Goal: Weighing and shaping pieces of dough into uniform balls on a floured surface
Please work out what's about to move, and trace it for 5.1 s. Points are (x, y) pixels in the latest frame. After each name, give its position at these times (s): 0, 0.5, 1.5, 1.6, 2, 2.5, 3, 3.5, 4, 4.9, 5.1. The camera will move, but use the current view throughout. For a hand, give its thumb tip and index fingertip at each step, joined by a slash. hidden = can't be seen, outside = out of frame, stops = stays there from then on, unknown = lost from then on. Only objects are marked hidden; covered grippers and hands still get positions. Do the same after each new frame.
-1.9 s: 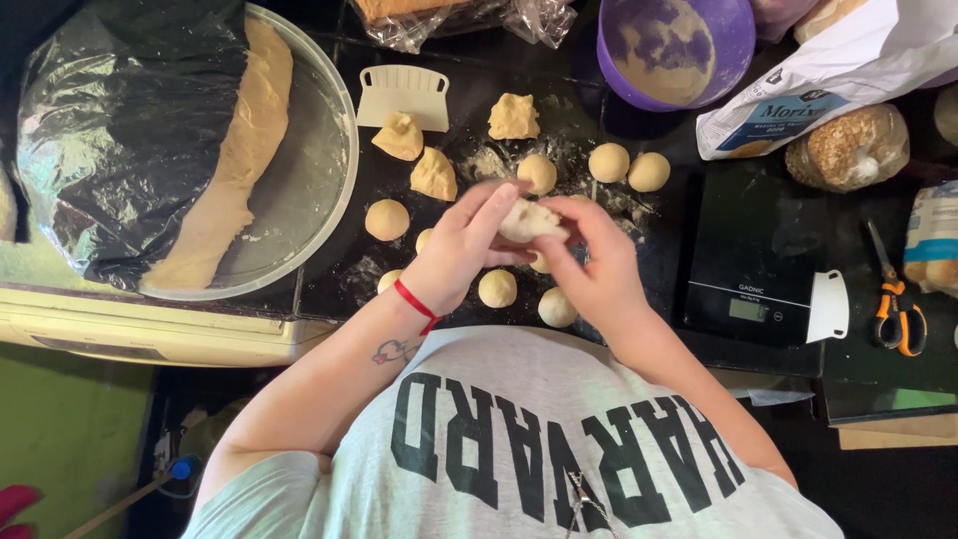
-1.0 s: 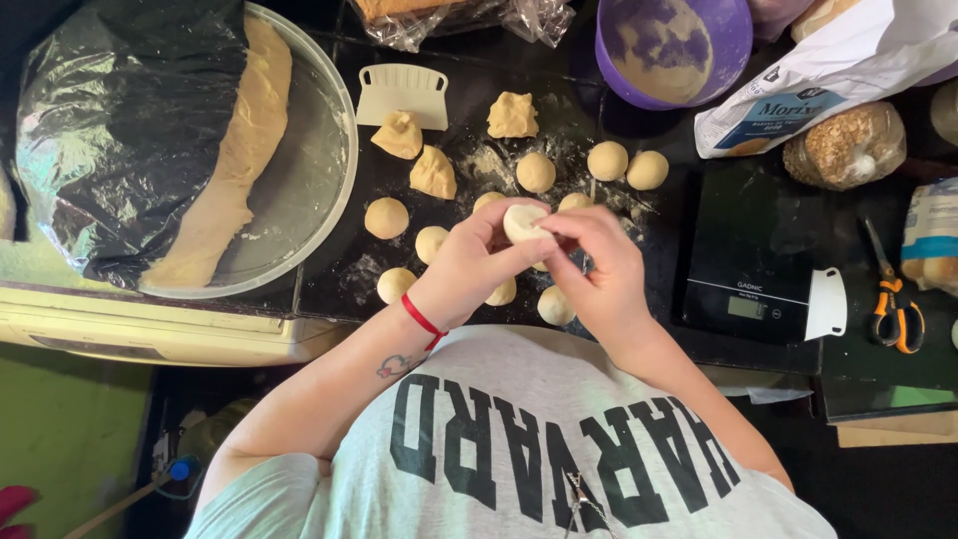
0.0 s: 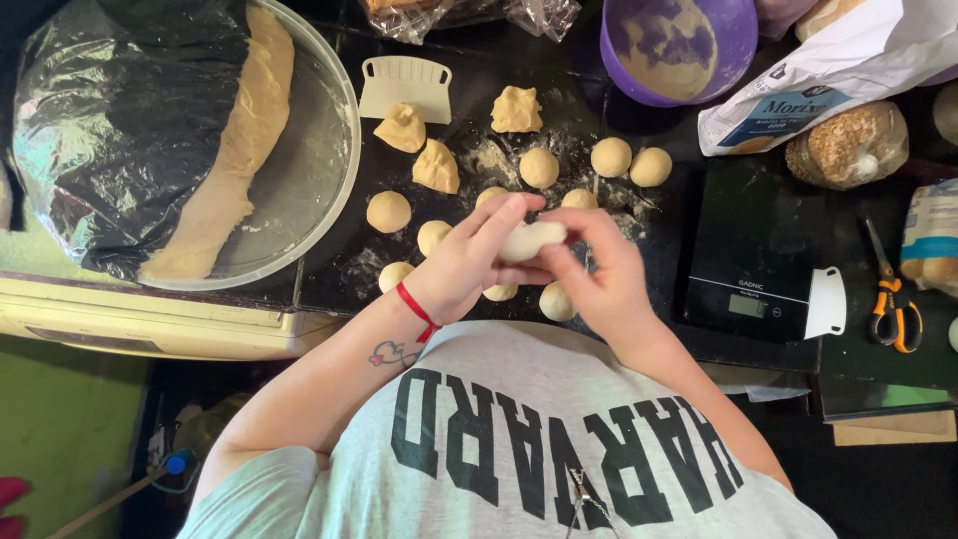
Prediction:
small dough ball: (528, 240) (536, 219) (526, 245) (547, 231) (543, 222) (518, 248) (520, 277) (493, 303) (420, 327) (331, 342) (329, 336)
left hand: (517, 199)/(542, 201) (552, 237)/(541, 193) (506, 194)/(543, 198) (536, 219)/(546, 209) (546, 227)/(546, 194) (520, 230)/(543, 209) (511, 238)/(548, 236) (484, 257)/(530, 264) (400, 271)/(482, 294) (233, 337)/(302, 292) (298, 371)/(320, 303)
right hand: (546, 247)/(545, 220) (560, 233)/(555, 218) (532, 259)/(534, 223) (567, 234)/(561, 215) (562, 246)/(564, 223) (514, 279)/(529, 244) (525, 301)/(531, 268) (510, 317)/(518, 297) (441, 339)/(434, 312) (380, 334)/(360, 306) (383, 327)/(360, 333)

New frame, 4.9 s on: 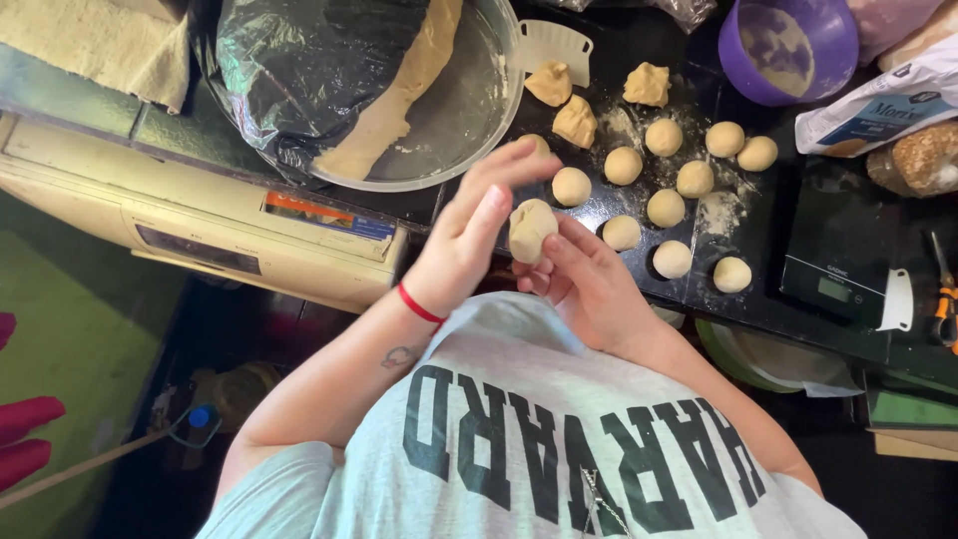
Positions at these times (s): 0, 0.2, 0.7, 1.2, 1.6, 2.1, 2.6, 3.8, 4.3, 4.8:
small dough ball: (531, 231) (528, 226) (530, 235) (540, 223) (546, 215) (540, 206) (539, 196) (594, 221) (627, 232) (638, 236)
left hand: (501, 184)/(553, 161) (543, 229)/(556, 178) (506, 191)/(559, 168) (535, 215)/(535, 199) (543, 210)/(541, 186) (540, 212)/(518, 176) (492, 159)/(526, 176) (591, 207)/(607, 194) (630, 220)/(649, 210) (641, 219)/(659, 219)
right hand: (555, 241)/(528, 219) (557, 236)/(526, 244) (562, 241)/(534, 222) (560, 238)/(544, 191) (573, 224)/(546, 205) (570, 209)/(560, 192) (562, 201)/(554, 183) (602, 243)/(623, 199) (639, 254)/(660, 213) (657, 257)/(682, 217)

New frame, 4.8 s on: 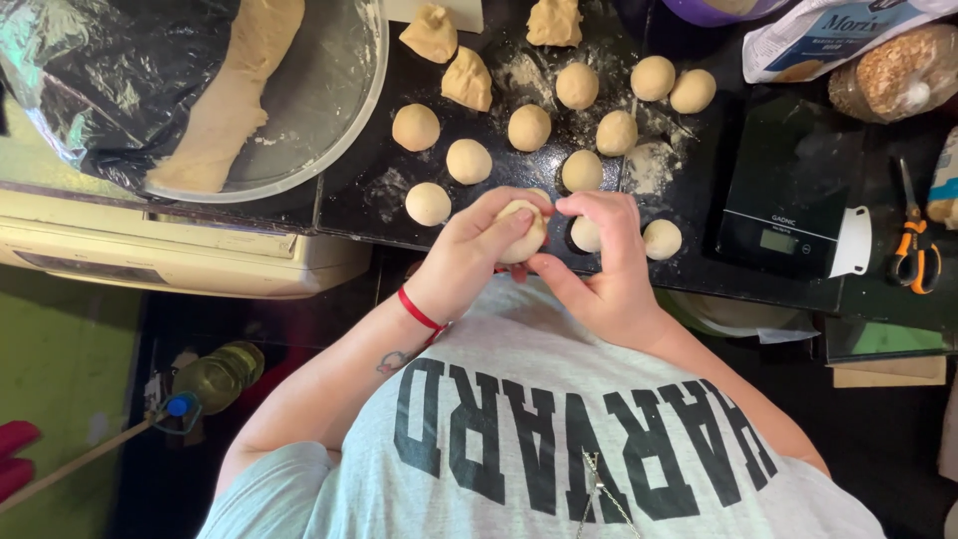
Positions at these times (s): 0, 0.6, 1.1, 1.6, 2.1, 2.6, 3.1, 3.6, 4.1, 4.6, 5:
small dough ball: (519, 231) (523, 243) (528, 250) (521, 244) (513, 232) (535, 201) (541, 197) (566, 202) (585, 205) (688, 161) (662, 180)
left hand: (525, 208)/(549, 203) (527, 200)/(560, 208) (530, 191)/(575, 212) (528, 198)/(559, 214) (554, 252)/(562, 150) (509, 216)/(504, 138) (514, 178)/(516, 168) (549, 184)/(570, 166) (560, 187)/(577, 178) (508, 219)/(519, 203) (492, 230)/(504, 220)
right hand: (536, 256)/(561, 208) (551, 246)/(552, 221) (557, 249)/(549, 219) (537, 242)/(537, 194) (545, 238)/(506, 229) (542, 227)/(551, 165) (537, 228)/(563, 167) (562, 222)/(591, 174) (578, 232)/(613, 175) (680, 171)/(710, 134) (665, 194)/(670, 158)

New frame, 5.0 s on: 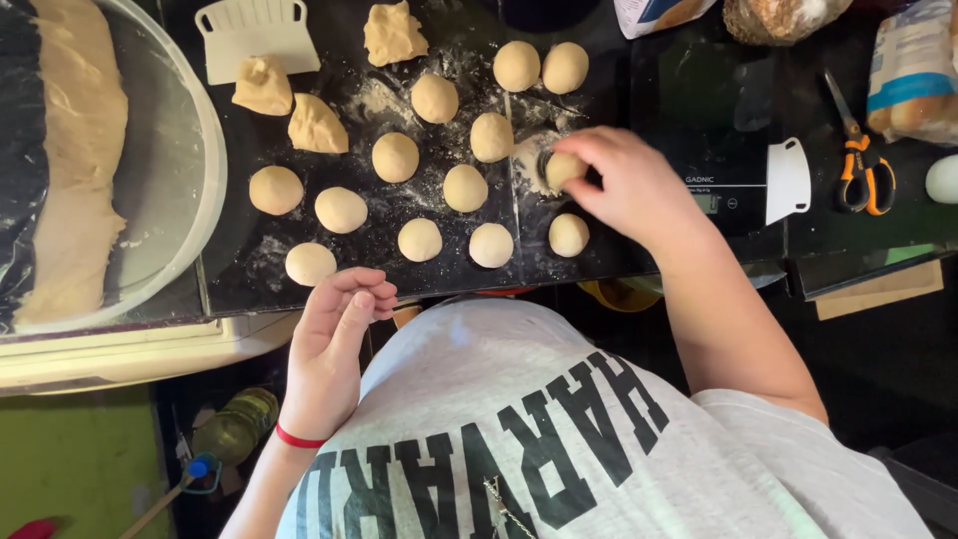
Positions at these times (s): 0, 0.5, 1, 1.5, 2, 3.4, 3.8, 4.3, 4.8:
small dough ball: (564, 169) (586, 145) (612, 152) (714, 137) hidden (593, 157) (557, 146) (570, 151) (602, 151)
black digital kitchen scale: (700, 142) (700, 142) (700, 142) (700, 142) (700, 142) (725, 140) (724, 148) stops
left hand: (357, 294)/(377, 275) (366, 305)/(384, 286) (369, 314)/(385, 299) (368, 315)/(380, 300) (374, 322)/(388, 307) (373, 310)/(389, 298) (377, 313)/(395, 301) (368, 314)/(385, 305) (361, 318)/(377, 309)
right hand: (565, 187)/(558, 150) (581, 164)/(584, 116) (638, 148)/(617, 128) (714, 156)/(745, 112) (559, 209)/(543, 170) (666, 227)/(677, 163) (552, 165)/(543, 126) (559, 182)/(548, 132) (624, 161)/(616, 126)

